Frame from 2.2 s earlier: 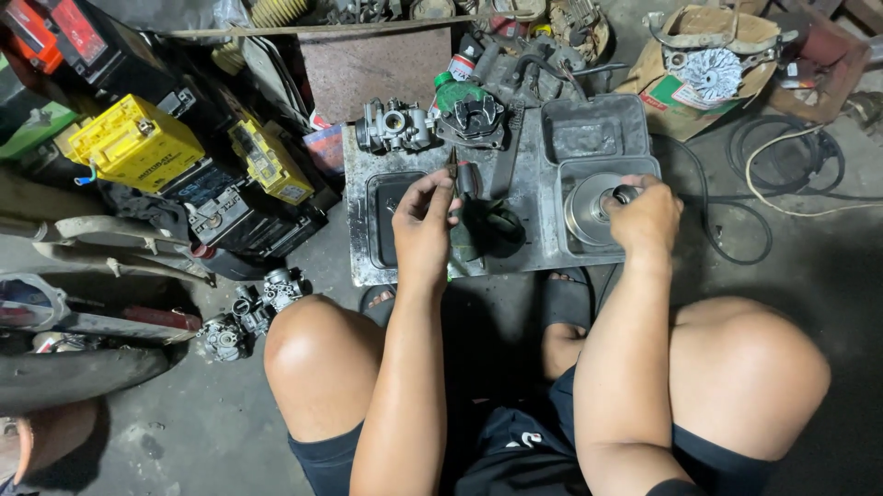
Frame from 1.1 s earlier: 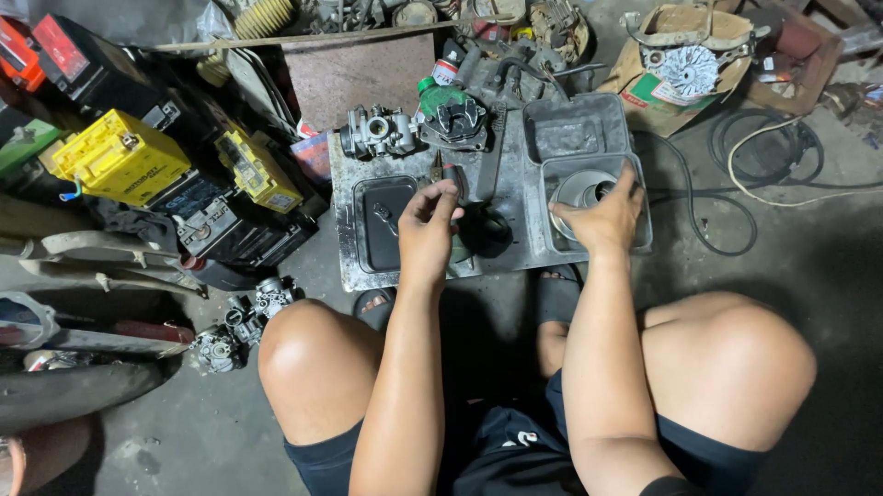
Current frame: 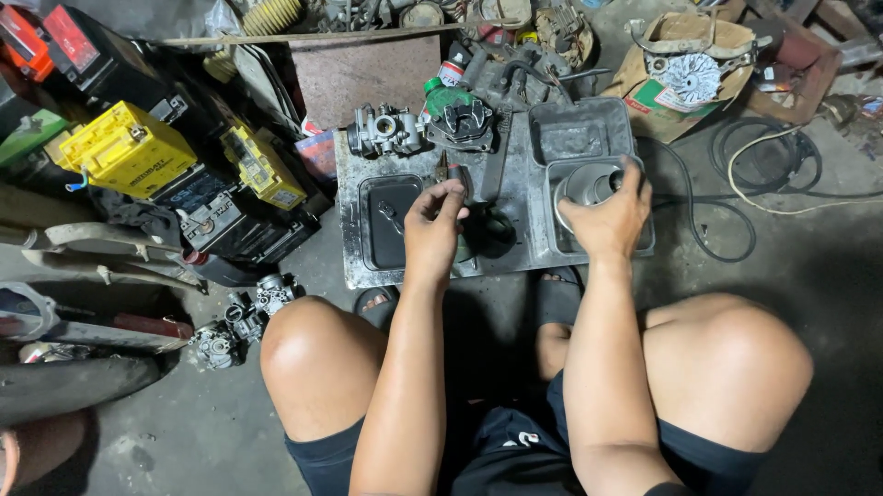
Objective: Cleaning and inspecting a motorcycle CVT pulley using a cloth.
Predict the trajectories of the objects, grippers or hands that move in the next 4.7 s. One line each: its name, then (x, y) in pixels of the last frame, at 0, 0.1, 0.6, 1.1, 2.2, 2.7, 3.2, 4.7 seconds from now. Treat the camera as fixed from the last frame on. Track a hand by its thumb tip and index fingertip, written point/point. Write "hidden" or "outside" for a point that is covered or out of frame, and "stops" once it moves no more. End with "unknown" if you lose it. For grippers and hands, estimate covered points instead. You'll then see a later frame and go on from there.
round metal CVT pulley: (590, 194) (593, 190) (580, 178) (558, 179) (515, 223) (532, 207) (534, 205) (522, 221)
dark green cloth: (484, 231) (484, 231) (475, 214) (485, 219) (461, 210) (478, 227) (479, 228) (470, 235)
left hand: (460, 190)/(458, 185) (463, 192)/(461, 186) (486, 241)/(493, 214) (479, 210)/(471, 204) (471, 198)/(452, 186) (488, 207)/(473, 199) (470, 193)/(475, 201) (469, 202)/(468, 208)
right hand: (563, 200)/(622, 158) (567, 197)/(628, 149) (553, 204)/(617, 122) (532, 211)/(583, 128) (507, 269)/(510, 185) (514, 246)/(535, 164) (520, 245)/(541, 159) (516, 265)/(521, 182)

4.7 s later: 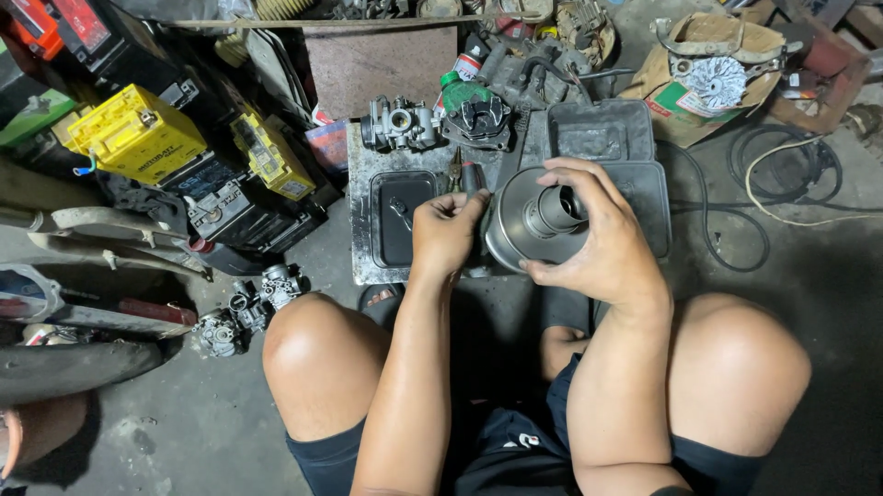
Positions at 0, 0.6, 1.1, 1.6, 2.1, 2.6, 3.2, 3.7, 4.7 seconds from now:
round metal CVT pulley: (538, 220) (535, 226) (548, 215) (536, 216) (506, 219) (480, 215) (453, 205) (440, 201) (444, 206)
dark green cloth: (481, 231) (480, 235) (484, 208) (459, 191) (459, 191) hidden hidden hidden hidden
left hand: (482, 198)/(480, 204) (482, 207)/(481, 209) (475, 195)/(478, 189) (471, 177)/(519, 183) (426, 171)/(492, 175) (411, 176)/(481, 171) (373, 178)/(435, 164) (353, 186)/(414, 162) (360, 190)/(423, 163)
right hand: (530, 265)/(540, 180) (530, 272)/(535, 185) (541, 261)/(565, 175) (528, 257)/(555, 167) (499, 265)/(510, 165) (503, 201)/(493, 153) (442, 278)/(449, 151) (417, 269)/(449, 134) (435, 267)/(457, 138)

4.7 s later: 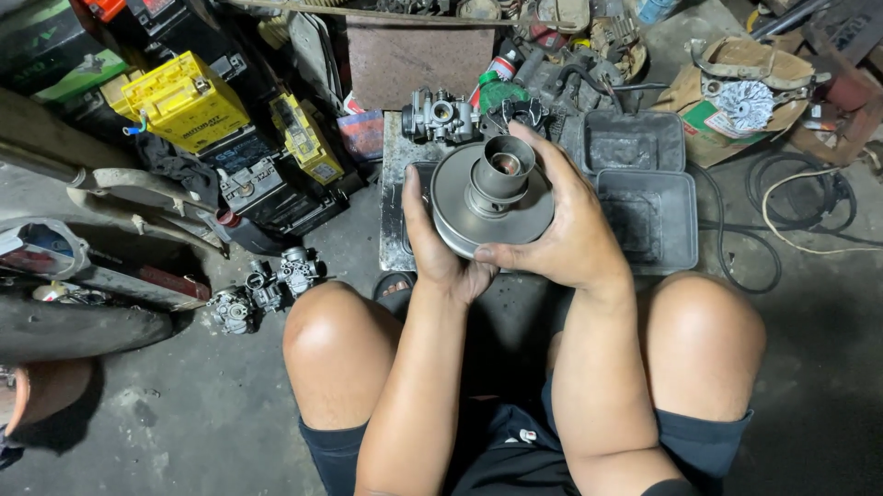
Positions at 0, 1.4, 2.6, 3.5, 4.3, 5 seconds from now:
round metal CVT pulley: (493, 197) (497, 211) (503, 213) (496, 210) (471, 228) (491, 253)
left hand: (410, 174)/(475, 153) (425, 172)/(487, 165) (437, 172)/(498, 172) (436, 172)/(499, 169) (420, 171)/(486, 169) (430, 202)/(479, 210)
right hand: (478, 256)/(515, 130) (487, 280)/(533, 130) (495, 262)/(561, 173) (498, 262)/(554, 170) (513, 189)/(520, 138) (518, 186)/(539, 153)

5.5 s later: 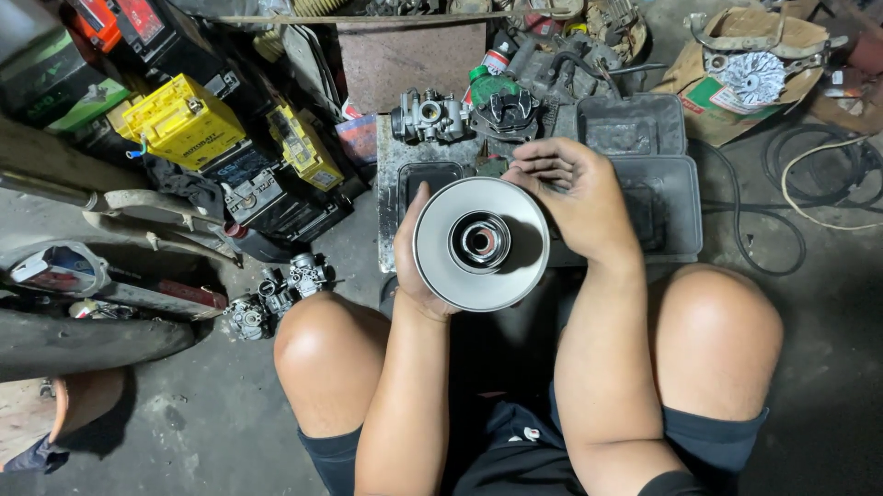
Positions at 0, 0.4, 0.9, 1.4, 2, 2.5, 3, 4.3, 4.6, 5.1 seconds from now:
round metal CVT pulley: (480, 244) (465, 226) (488, 240) (489, 242) (387, 208) (352, 214) (342, 214) (358, 217) (394, 223) (437, 225)
left hand: (419, 198)/(471, 198) (413, 175)/(501, 166) (432, 190)/(493, 192) (432, 191)/(493, 194) (384, 184)/(471, 163) (359, 211)/(411, 188) (295, 203)/(370, 160) (294, 211)/(359, 165) (325, 205)/(384, 159) (367, 195)/(439, 155)
right hand: (500, 175)/(514, 152) (539, 157)/(528, 137) (503, 179)/(512, 163) (521, 178)/(522, 164) (533, 172)/(528, 170) (479, 221)/(483, 214) (480, 236)/(491, 231) (495, 254)/(494, 220) (481, 172)/(477, 158) (457, 307)/(450, 149)

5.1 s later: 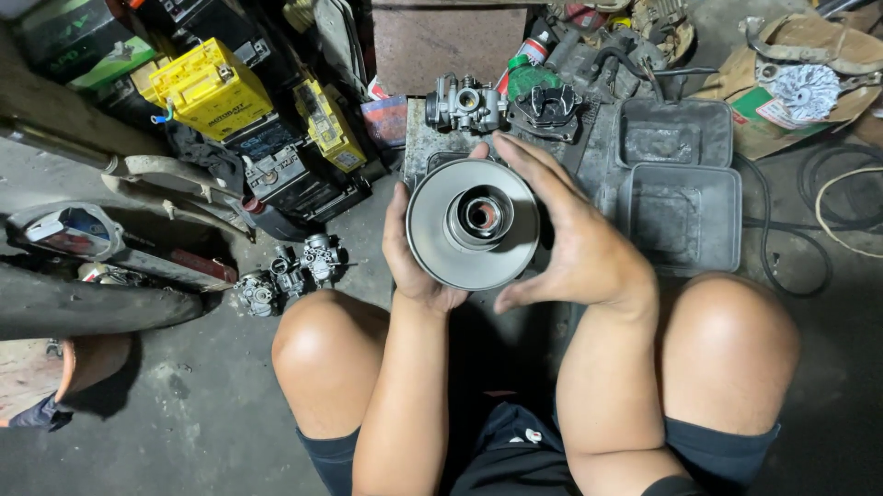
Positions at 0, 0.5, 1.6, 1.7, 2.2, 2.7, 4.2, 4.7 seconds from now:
round metal CVT pulley: (473, 223) (476, 217) (397, 201) (395, 202) (432, 204) (409, 204) stops
left hand: (403, 187)/(481, 150) (413, 184)/(463, 170) (333, 200)/(396, 156) (329, 205)/(388, 161) (353, 197)/(409, 152) (348, 192)/(408, 151) (322, 209)/(370, 152) (328, 208)/(372, 157)
right hand: (490, 313)/(498, 145) (468, 287)/(499, 136) (488, 236)/(492, 217) (486, 243)/(492, 227) (529, 169)/(516, 164) (517, 214)/(506, 178) (491, 236)/(495, 231) (451, 216)/(458, 210)

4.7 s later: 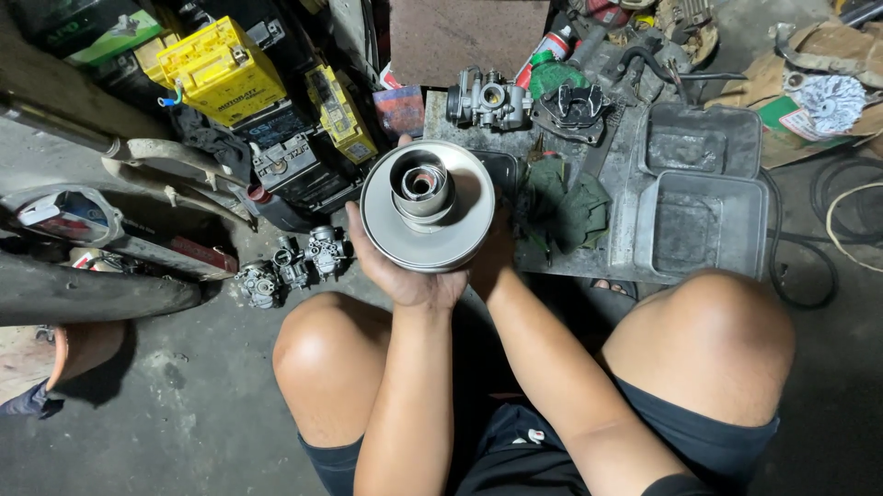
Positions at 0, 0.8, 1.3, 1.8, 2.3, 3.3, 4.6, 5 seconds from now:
round metal CVT pulley: (428, 204) (430, 206) (430, 206) (434, 207) (434, 204) (467, 198) (491, 194) (494, 195)
dark green cloth: (563, 207) (563, 207) (563, 207) (563, 207) (563, 207) (556, 207) (543, 201) (544, 202)
left hand: (347, 207)/(393, 155) (350, 201)/(400, 155) (351, 200)/(400, 157) (354, 199)/(402, 156) (360, 199)/(411, 151) (396, 195)/(442, 156) (429, 184)/(480, 154) (429, 185)/(479, 156)
right hand: (464, 216)/(471, 209) (485, 193)/(480, 186) (495, 204)/(479, 197) (469, 216)/(480, 199) (476, 200)/(472, 187) (592, 203)/(580, 187) (563, 210)/(567, 193) (563, 214)/(577, 207)

